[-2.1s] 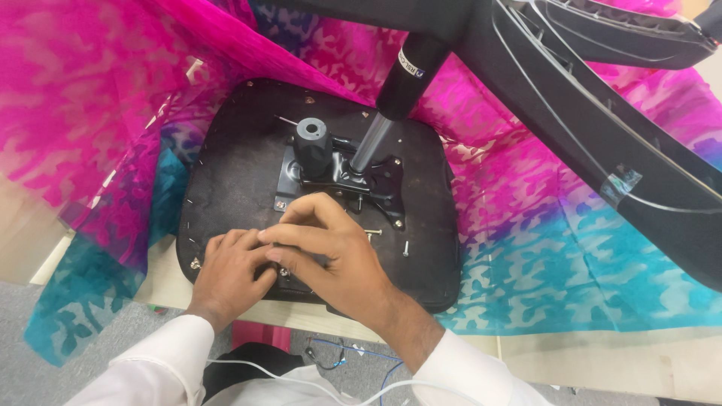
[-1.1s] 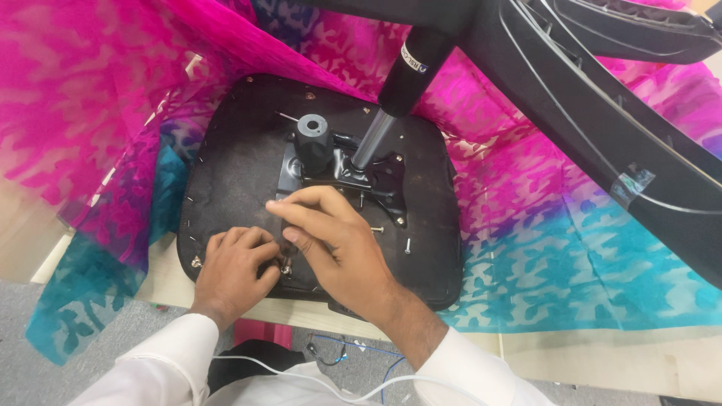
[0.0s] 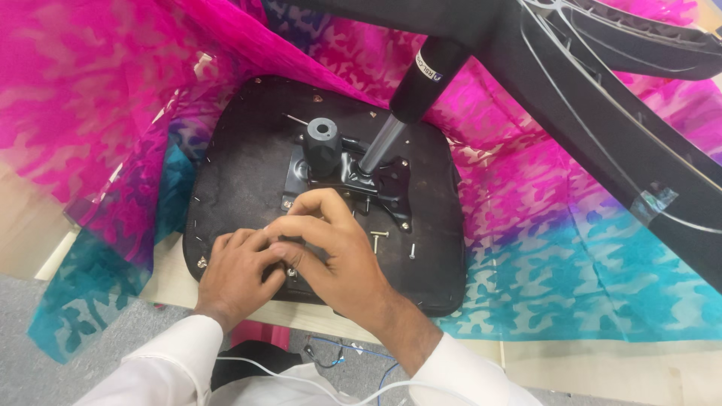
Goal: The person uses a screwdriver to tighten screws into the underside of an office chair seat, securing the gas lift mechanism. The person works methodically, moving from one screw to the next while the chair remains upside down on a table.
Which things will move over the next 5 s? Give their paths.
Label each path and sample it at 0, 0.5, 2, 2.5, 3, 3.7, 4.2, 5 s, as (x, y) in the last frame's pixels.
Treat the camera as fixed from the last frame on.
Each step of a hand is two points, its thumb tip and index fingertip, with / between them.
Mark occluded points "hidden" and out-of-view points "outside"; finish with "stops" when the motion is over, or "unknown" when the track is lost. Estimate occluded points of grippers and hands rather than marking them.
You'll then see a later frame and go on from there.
left hand: (281, 269)/(283, 255) (280, 273)/(281, 265) (273, 272)/(276, 264) (274, 274)/(274, 269) (278, 277)/(282, 270) (281, 273)/(280, 273) (283, 274)/(281, 272) (282, 274)/(285, 268)
right hand: (276, 247)/(267, 227) (288, 238)/(269, 215) (292, 239)/(273, 210) (277, 247)/(259, 224) (282, 248)/(257, 226) (280, 244)/(260, 220) (275, 247)/(264, 221) (283, 238)/(266, 216)

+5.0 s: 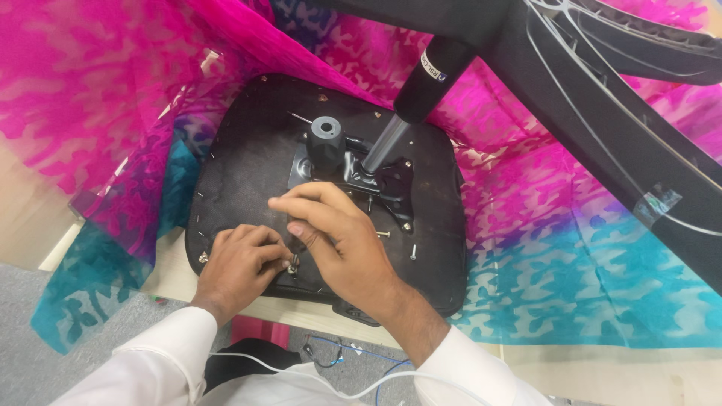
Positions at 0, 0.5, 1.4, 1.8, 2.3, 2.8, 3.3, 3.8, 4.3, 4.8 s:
right hand: (291, 228)/(275, 205) (291, 227)/(274, 205) (284, 228)/(262, 207) (276, 235)/(266, 212) (289, 223)/(273, 203) (275, 234)/(266, 212) (291, 219)/(275, 197) (281, 230)/(269, 208) (275, 238)/(260, 213) (293, 222)/(274, 203)

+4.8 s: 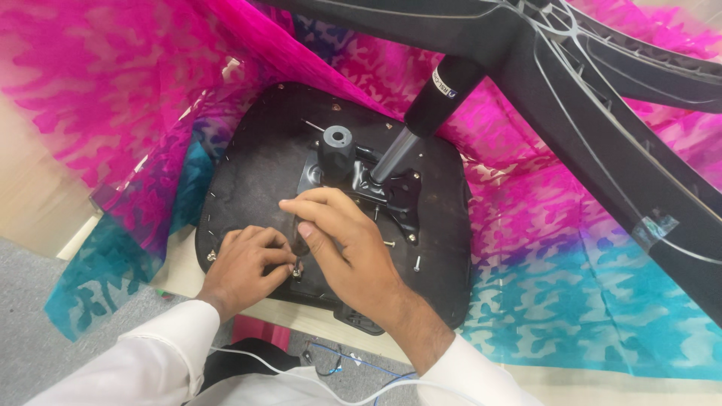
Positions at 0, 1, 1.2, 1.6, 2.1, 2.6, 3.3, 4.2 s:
right hand: (303, 228)/(286, 209) (301, 238)/(275, 214) (297, 239)/(275, 213) (297, 243)/(273, 210) (286, 241)/(275, 221) (289, 238)/(274, 212) (283, 238)/(278, 212) (284, 231)/(278, 206)

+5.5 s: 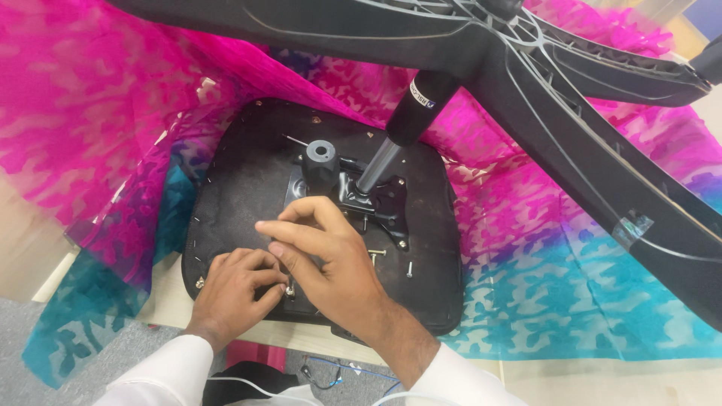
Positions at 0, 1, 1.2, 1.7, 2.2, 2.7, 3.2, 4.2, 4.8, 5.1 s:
black-handled screwdriver: (282, 249) (292, 245) (295, 248) (282, 249) (292, 243) (290, 244) (290, 247) (304, 234) (349, 226) (354, 242)
short silver screw: (289, 289) (296, 287) (297, 284) (296, 284) (296, 283) (297, 281) (294, 278) (287, 272) (287, 270) (288, 265)
left hand: (280, 290)/(285, 283) (286, 288)/(288, 282) (286, 285)/(286, 277) (294, 292)/(292, 271) (291, 293)/(287, 277) (296, 290)/(294, 272) (293, 286)/(286, 267) (277, 273)/(283, 263) (289, 267)/(281, 264) (289, 262)/(284, 259)
right hand: (274, 248)/(259, 227) (289, 247)/(272, 226) (285, 250)/(270, 231) (274, 257)/(260, 238) (294, 240)/(275, 213) (288, 249)/(267, 220) (281, 261)/(270, 231) (301, 234)/(290, 211) (357, 219)/(360, 200) (358, 239)/(360, 220)

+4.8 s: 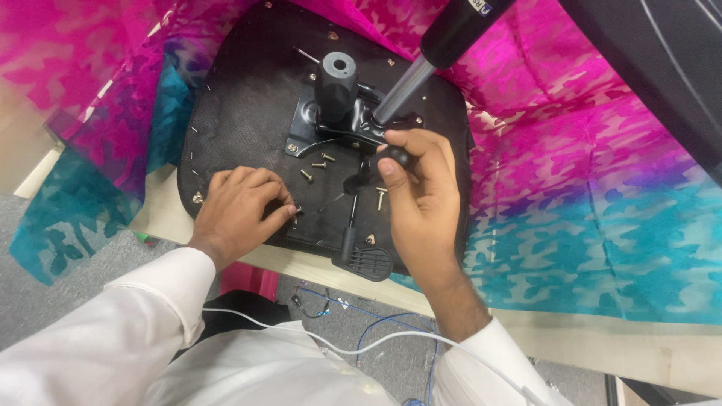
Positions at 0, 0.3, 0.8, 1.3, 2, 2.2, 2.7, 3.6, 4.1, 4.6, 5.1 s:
black-handled screwdriver: (373, 169) (376, 188) (368, 182) (363, 188) (369, 198) (368, 196) (375, 204) (283, 185) (300, 241) (298, 241) (296, 252)
short silver screw: (298, 210) (308, 202) (332, 190) (335, 191) (346, 137) (350, 138) (307, 200) stops
short silver screw: (197, 197) (197, 197) (197, 197) (197, 197) (197, 197) (197, 197) hidden hidden hidden hidden (263, 283)
left hand: (293, 210)/(284, 207) (294, 206)/(288, 201) (297, 204)/(290, 199) (298, 204)/(290, 199) (310, 150)/(306, 147) (308, 152)/(307, 147) (256, 152)/(261, 145) (246, 238)/(246, 224) (276, 287)/(280, 279) (283, 289)/(285, 273) (288, 296)/(287, 282)
right hand: (383, 163)/(388, 141) (380, 186)/(385, 164) (348, 201)/(365, 154) (347, 203)/(361, 159) (353, 210)/(376, 173) (353, 209)/(375, 174) (361, 214)/(377, 182) (276, 207)/(288, 142) (296, 262)/(296, 200) (299, 261)/(295, 202) (294, 273)/(294, 222)

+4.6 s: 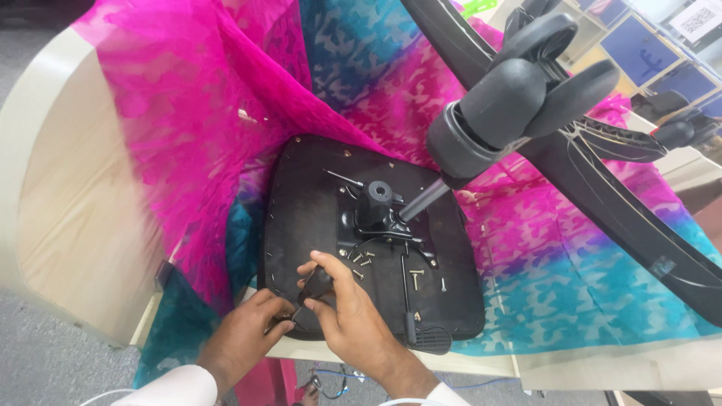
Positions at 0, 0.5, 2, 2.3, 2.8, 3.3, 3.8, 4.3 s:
black-handled screwdriver: (314, 286) (312, 296) (306, 311) (313, 310) (312, 310) (315, 306) (326, 302) (329, 296)
left hand: (290, 326)/(291, 310) (294, 332)/(293, 319) (296, 343)/(296, 330) (299, 341)/(299, 328) (295, 341)/(299, 327) (292, 336)/(293, 325) (291, 331)/(297, 320) (293, 325)/(294, 321)
right hand: (313, 303)/(313, 253) (309, 314)/(311, 270) (297, 319)/(300, 298) (297, 322)/(308, 297) (306, 334)/(316, 281) (308, 323)/(322, 275) (313, 315)/(337, 267) (311, 309)/(339, 261)

